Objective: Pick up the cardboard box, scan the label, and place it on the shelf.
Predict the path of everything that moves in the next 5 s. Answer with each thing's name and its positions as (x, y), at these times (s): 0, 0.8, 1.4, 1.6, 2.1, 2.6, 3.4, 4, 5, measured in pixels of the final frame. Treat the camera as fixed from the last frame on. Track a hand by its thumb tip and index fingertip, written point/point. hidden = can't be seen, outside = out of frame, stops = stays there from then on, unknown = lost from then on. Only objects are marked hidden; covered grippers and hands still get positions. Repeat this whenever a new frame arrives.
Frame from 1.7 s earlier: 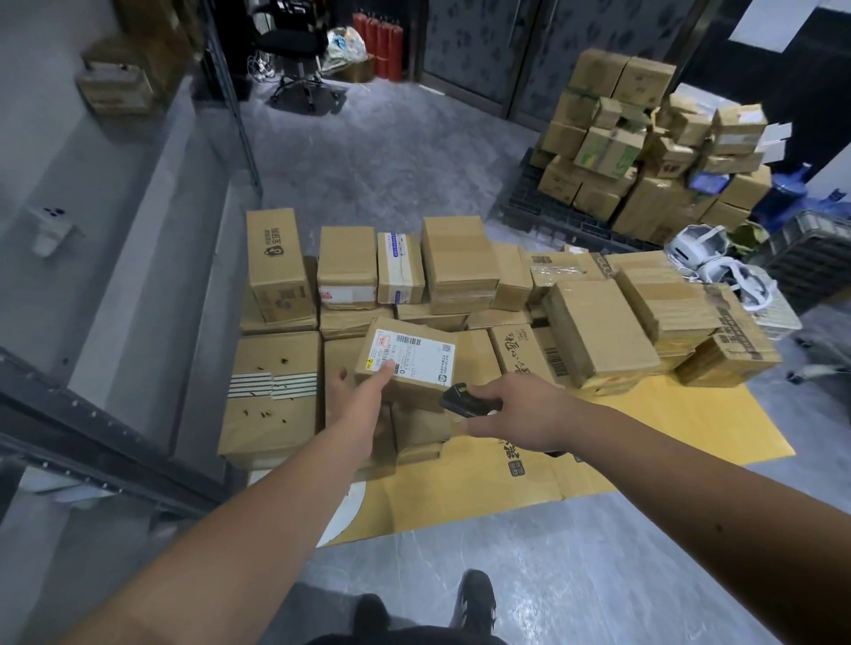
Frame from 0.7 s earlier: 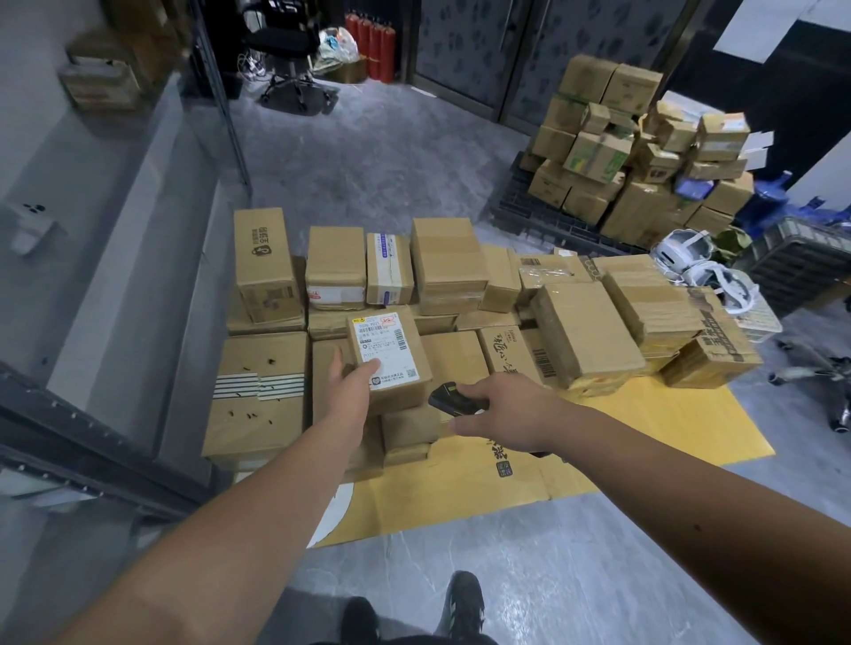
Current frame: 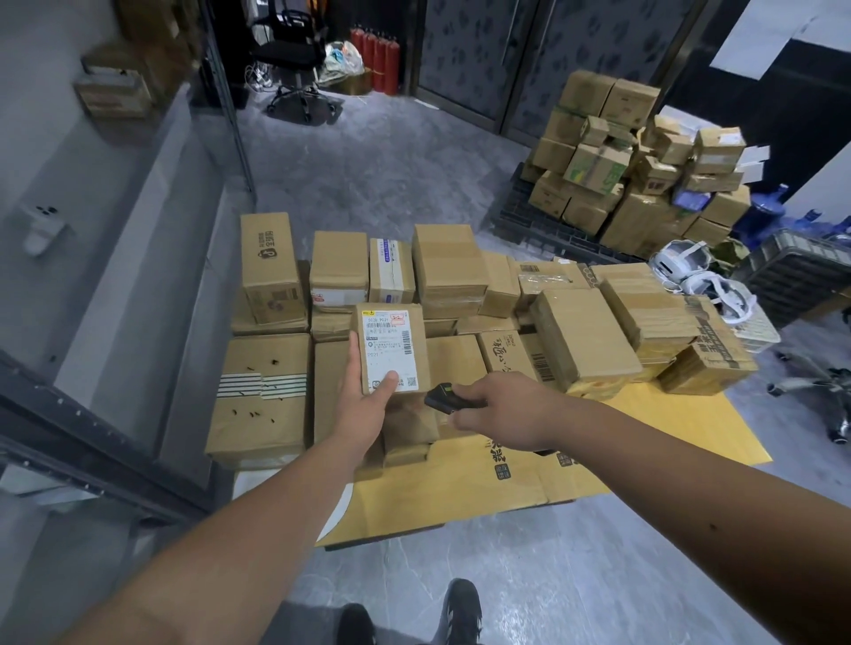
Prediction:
small cardboard box with yellow-cornered label: (391, 350) (380, 351) (115, 529) hidden hidden hidden hidden hidden hidden
black handheld barcode scanner: (453, 400) (455, 427) (306, 519) outside hidden hidden hidden hidden hidden
left hand: (396, 374)/(351, 329) (384, 380)/(341, 330) (149, 534)/outside outside unknown
right hand: (450, 411)/(451, 386) (449, 440)/(446, 424) (321, 562)/(322, 534) outside unknown

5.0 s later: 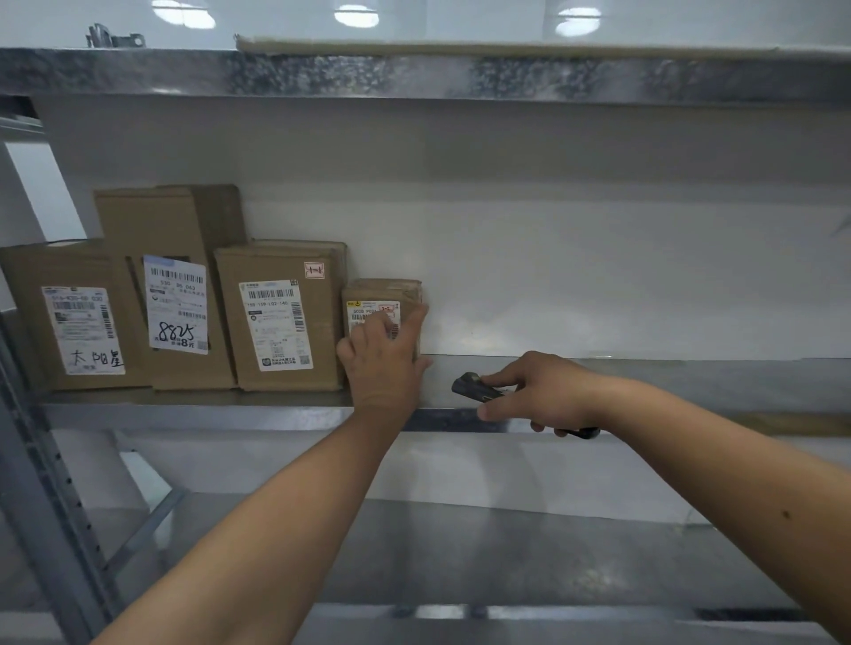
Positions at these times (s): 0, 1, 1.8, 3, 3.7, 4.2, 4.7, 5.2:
small cardboard box with yellow-cornered label: (383, 326) (406, 342) hidden hidden hidden hidden hidden hidden
black handheld barcode scanner: (481, 390) (808, 622) hidden outside outside outside outside hidden
left hand: (428, 365)/(413, 307) (758, 532)/(759, 481) outside outside outside outside outside unknown
right hand: (474, 404)/(469, 387) outside/(790, 628) unknown

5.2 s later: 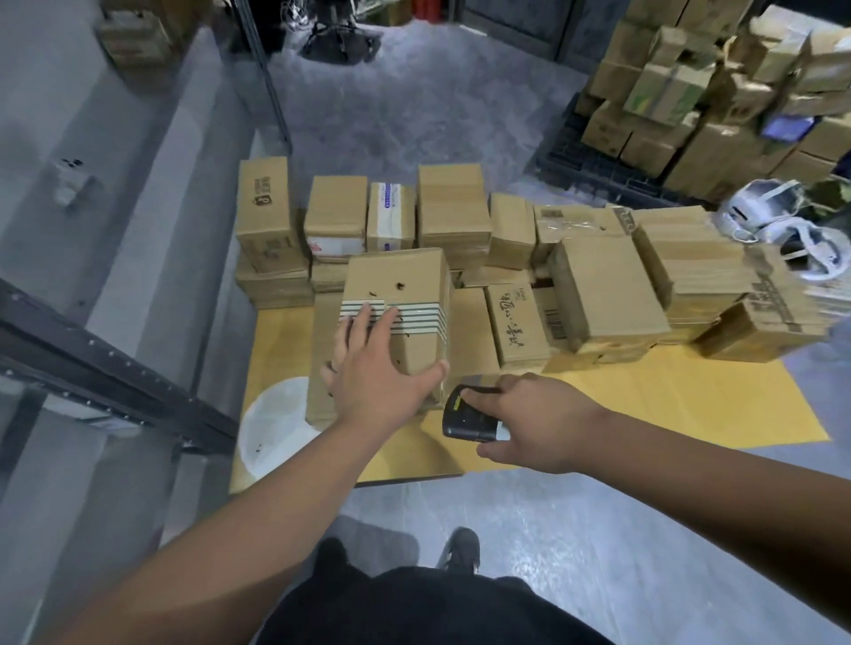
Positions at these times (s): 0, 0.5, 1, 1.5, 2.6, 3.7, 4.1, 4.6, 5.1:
cardboard box with green-striped tape: (395, 321) (423, 316) (390, 311) (368, 320) (397, 334) (388, 319) (386, 332) (402, 317) (391, 303)
black handheld barcode scanner: (473, 416) (508, 412) (477, 396) (436, 388) (454, 406) (487, 402) (481, 394) (479, 379) (484, 389)
left hand: (444, 359)/(393, 306) (447, 329)/(403, 294) (340, 334)/(345, 310) (309, 319)/(327, 321) (317, 297)/(311, 304) (354, 354)/(313, 316) (340, 337)/(335, 351) (372, 370)/(356, 338) (371, 368)/(335, 313)
right hand: (477, 440)/(465, 389) (515, 432)/(492, 382) (484, 415)/(461, 365) (439, 409)/(422, 361) (450, 429)/(442, 375) (486, 426)/(479, 378) (476, 421)/(475, 366) (474, 397)/(472, 357) (478, 406)/(478, 390)

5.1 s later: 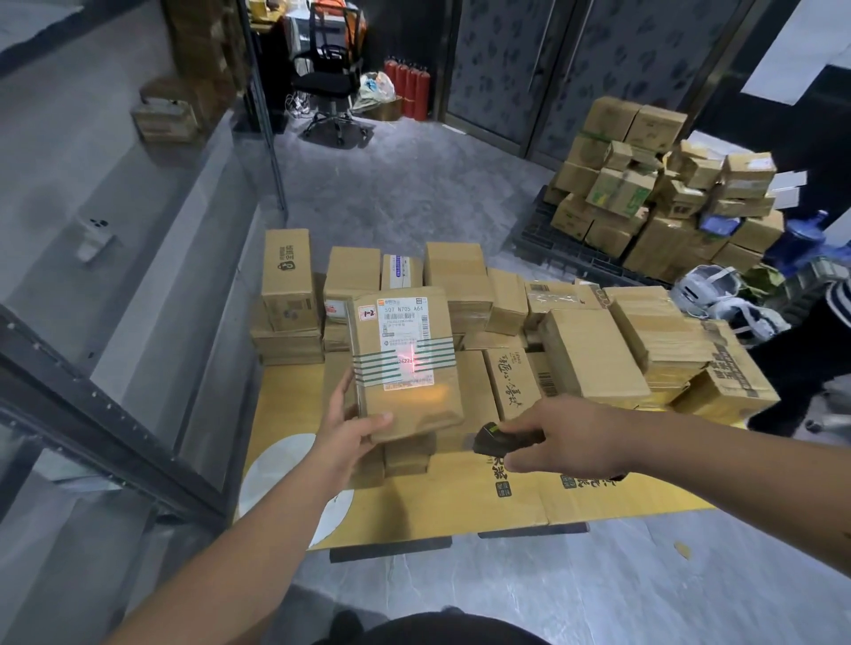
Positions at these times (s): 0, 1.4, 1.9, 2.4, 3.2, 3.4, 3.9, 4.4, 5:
cardboard box with green-striped tape: (404, 362) (220, 465) outside hidden hidden hidden hidden hidden hidden
black handheld barcode scanner: (504, 440) (376, 471) outside hidden hidden hidden hidden hidden hidden
left hand: (392, 421)/(357, 369) (246, 539)/(178, 513) outside unknown
right hand: (501, 455)/(496, 442) (392, 495)/(357, 460) outside unknown

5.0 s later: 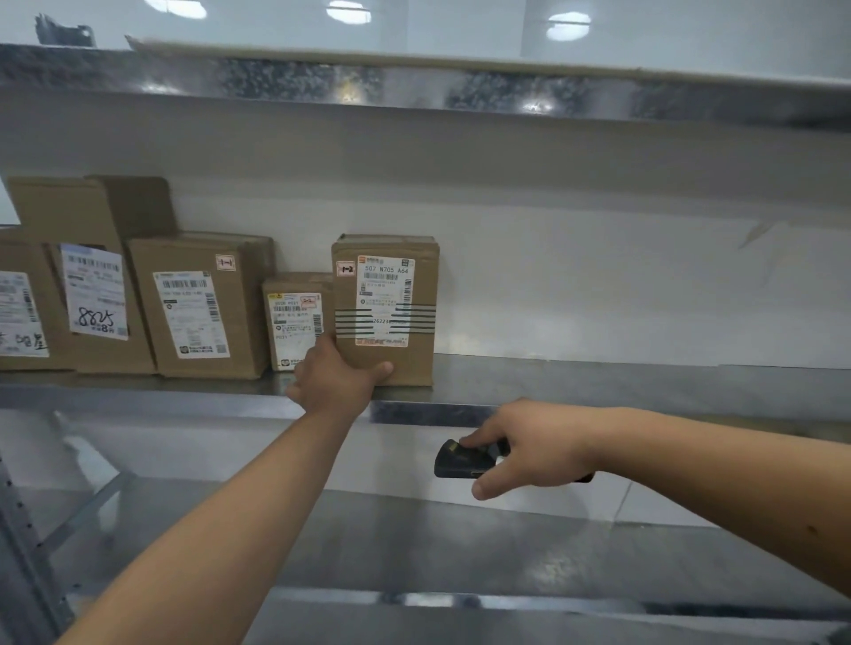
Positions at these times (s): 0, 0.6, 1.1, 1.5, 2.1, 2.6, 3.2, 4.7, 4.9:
black handheld barcode scanner: (468, 460) (480, 482) (622, 636) outside hidden hidden outside outside outside
left hand: (391, 359)/(341, 340) (411, 406)/(387, 387) (564, 570)/(550, 520) outside outside outside outside outside outside
right hand: (470, 483)/(464, 448) (483, 508)/(473, 473) outside/(609, 622) outside unknown

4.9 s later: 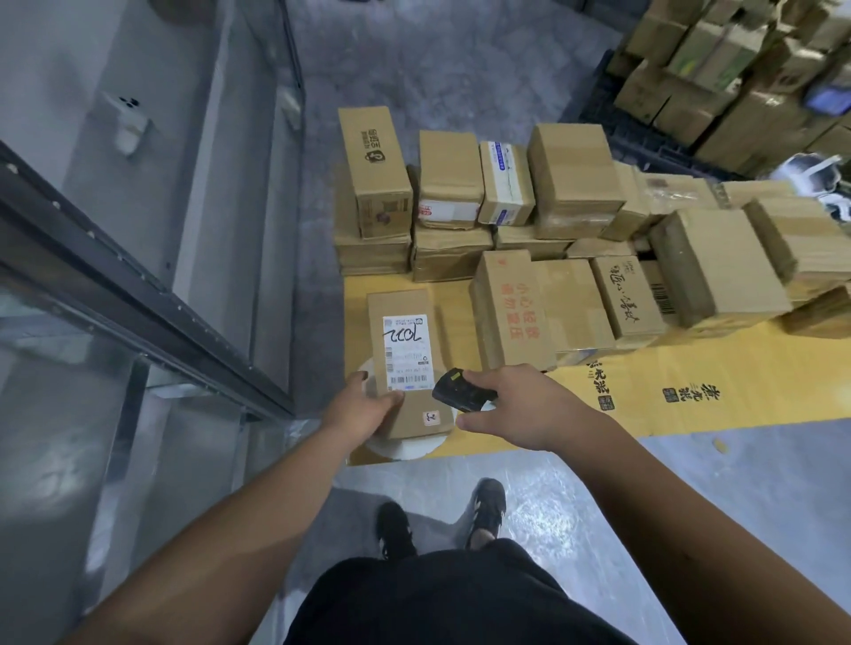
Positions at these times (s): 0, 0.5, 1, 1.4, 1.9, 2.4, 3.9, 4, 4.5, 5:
long cardboard box marked 7022: (408, 363) (413, 369) (406, 375) (399, 357) (405, 355) (420, 348) (403, 347) (399, 345) (282, 386) outside
black handheld barcode scanner: (463, 392) (477, 402) (485, 411) (478, 401) (469, 388) (492, 393) (502, 435) (497, 434) (433, 466) outside
left hand: (402, 390)/(371, 372) (396, 390)/(435, 342) (379, 405)/(414, 317) (396, 397)/(366, 322) (402, 372)/(377, 356) (439, 398)/(394, 336) (429, 417)/(376, 357) (429, 416)/(371, 353) (375, 473)/(266, 441) unknown
right hand: (454, 414)/(466, 362) (470, 423)/(480, 370) (478, 432)/(487, 378) (474, 423)/(478, 371) (463, 409)/(468, 363) (482, 416)/(493, 395) (490, 452)/(504, 446) (487, 460)/(496, 441) (452, 497)/(433, 471) outside

